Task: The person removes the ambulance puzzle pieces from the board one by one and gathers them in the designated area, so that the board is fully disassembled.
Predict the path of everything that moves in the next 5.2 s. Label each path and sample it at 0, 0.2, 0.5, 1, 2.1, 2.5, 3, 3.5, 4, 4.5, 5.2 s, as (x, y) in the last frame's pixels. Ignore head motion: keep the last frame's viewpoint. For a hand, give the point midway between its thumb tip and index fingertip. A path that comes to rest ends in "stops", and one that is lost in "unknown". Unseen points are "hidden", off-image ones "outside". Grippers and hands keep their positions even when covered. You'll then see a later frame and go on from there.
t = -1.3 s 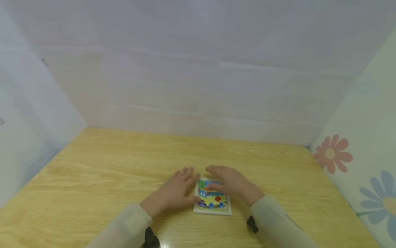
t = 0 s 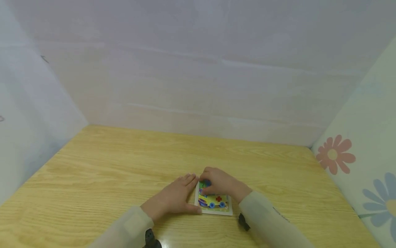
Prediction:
green tree puzzle piece: (204, 185) (204, 186) (204, 186) (203, 186) (203, 185) (203, 184) (203, 184) (203, 183) (203, 181) (208, 177) (225, 178)
right hand: (195, 187) (195, 187) (195, 187) (194, 187) (196, 187) (196, 187) (195, 187) (195, 187) (197, 177) (202, 171) (220, 173)

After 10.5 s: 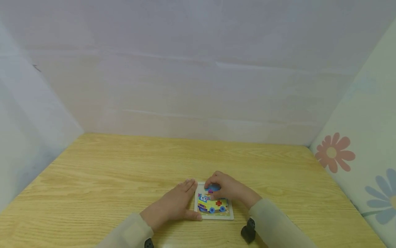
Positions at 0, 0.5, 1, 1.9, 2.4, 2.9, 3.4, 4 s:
blue puzzle piece with red siren: (213, 189) (212, 189) (212, 188) (212, 188) (212, 187) (212, 182) (218, 175) (227, 173)
right hand: (202, 193) (202, 193) (202, 193) (203, 190) (204, 187) (208, 178) (214, 171) (224, 168)

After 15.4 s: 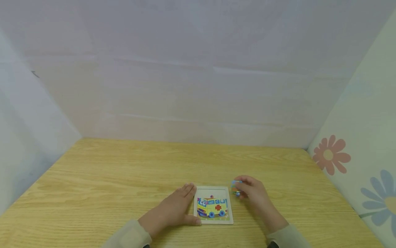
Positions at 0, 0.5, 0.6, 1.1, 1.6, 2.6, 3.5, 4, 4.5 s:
blue sky corner puzzle piece: (237, 186) (247, 184) (248, 183) (256, 182) (260, 185) (261, 189) (260, 189) (258, 189) hidden
right hand: (230, 182) (241, 179) (242, 179) (251, 178) (255, 181) (255, 186) (256, 185) (249, 179) (230, 180)

